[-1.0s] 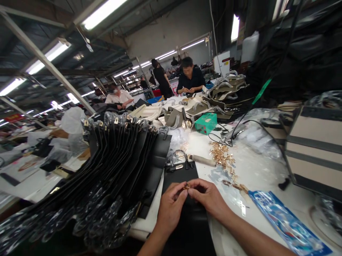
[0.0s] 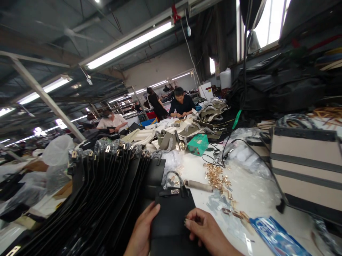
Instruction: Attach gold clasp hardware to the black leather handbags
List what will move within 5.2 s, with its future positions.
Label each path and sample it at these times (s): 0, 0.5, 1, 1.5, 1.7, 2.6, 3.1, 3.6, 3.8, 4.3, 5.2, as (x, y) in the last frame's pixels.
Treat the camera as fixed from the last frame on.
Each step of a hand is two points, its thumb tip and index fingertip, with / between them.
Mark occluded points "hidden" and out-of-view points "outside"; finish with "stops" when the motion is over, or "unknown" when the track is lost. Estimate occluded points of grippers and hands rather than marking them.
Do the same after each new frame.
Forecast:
black leather handbag panel: (172, 224) (177, 219) (190, 235) (201, 253) (201, 248) (195, 250) (195, 252) outside outside outside outside
gold clasp piece: (187, 218) (188, 213) (192, 206) (191, 224) (196, 203) (195, 200) (194, 203) (191, 204) (191, 204) (192, 205) (191, 207)
left hand: (159, 205)/(160, 201) (175, 199)/(174, 191) (188, 214)/(185, 202) (184, 199)/(187, 204) (179, 195)/(185, 198) (175, 199)/(184, 198) (176, 200)/(186, 200) (175, 201)/(188, 205) stops
right hand: (185, 221)/(188, 224) (188, 217)/(188, 216) (193, 208)/(196, 212) (197, 229)/(192, 226) (197, 202)/(196, 201) (196, 203)/(195, 202) (195, 204)/(193, 203) (194, 207)/(193, 211) (195, 208)/(192, 210) (196, 210)/(193, 212) (193, 212)/(193, 214)

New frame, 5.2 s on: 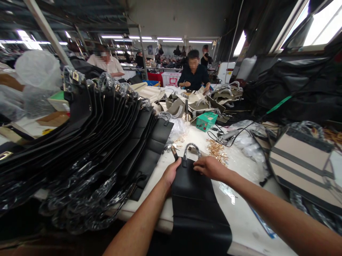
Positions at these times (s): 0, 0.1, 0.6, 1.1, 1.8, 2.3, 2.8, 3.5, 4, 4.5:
black leather handbag panel: (196, 205) (196, 204) (197, 202) (195, 201) (194, 200) (195, 200) (197, 202) (194, 210) (190, 217) (190, 217)
small metal clasp fitting: hidden hidden hidden hidden hidden (232, 180) (211, 169) (177, 164) (177, 166) (177, 169)
left hand: (181, 158)/(191, 164) (181, 158)/(191, 163) (182, 159)/(190, 163) (182, 157)/(190, 161) (178, 157)/(179, 163) (175, 161)/(179, 164) (173, 162)/(177, 167) (167, 165)/(175, 169) (167, 165)/(177, 168) (170, 166)/(176, 175)
right hand: (196, 169)/(195, 170) (195, 168)/(194, 169) (193, 168)/(193, 169) (193, 167)/(191, 167) (243, 177)/(239, 174) (238, 181)/(233, 178) (214, 172)/(212, 169) (178, 169)/(179, 169) (177, 169)/(177, 162) (176, 172)/(176, 168)

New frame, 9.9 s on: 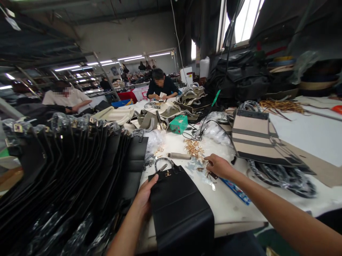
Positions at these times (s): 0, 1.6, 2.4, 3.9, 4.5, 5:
black leather handbag panel: (179, 205) (176, 195) (175, 204) (186, 238) stops
left hand: (159, 175)/(163, 174) (172, 187)/(174, 185) (172, 189)/(175, 186) (169, 194)/(174, 184) stops

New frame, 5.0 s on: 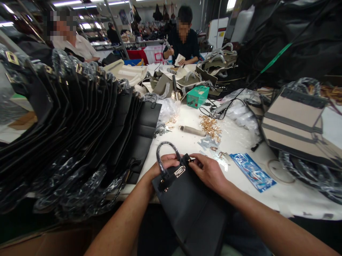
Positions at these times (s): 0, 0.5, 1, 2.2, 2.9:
black leather handbag panel: (192, 205) (193, 207) (183, 183) (183, 191) (208, 206)
small gold clasp fitting: (191, 159) (190, 162) (187, 160) (184, 164) hidden
left hand: (180, 164)/(185, 157) (181, 165)/(185, 159) (178, 166)/(184, 161) (173, 165)/(180, 161) (208, 147)/(211, 139)
right hand: (192, 164)/(189, 160) (191, 164)/(187, 164) (188, 164)/(185, 163) (195, 168)/(193, 157) (193, 253)/(204, 198)

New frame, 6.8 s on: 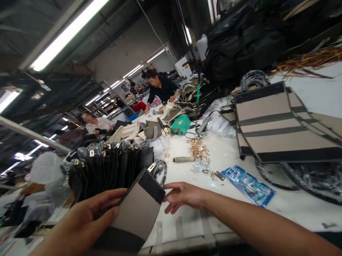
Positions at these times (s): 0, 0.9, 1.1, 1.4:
black leather handbag panel: (134, 213) (175, 208) (177, 211) (167, 215)
gold clasp piece: hidden hidden (210, 176) (197, 178)
left hand: (132, 208)/(132, 194) (174, 183)/(164, 174) (171, 183)/(168, 177) (158, 181)/(159, 178)
right hand: (171, 199)/(163, 188) (211, 175)/(211, 176) (214, 178)/(213, 179) (196, 181)/(195, 178)

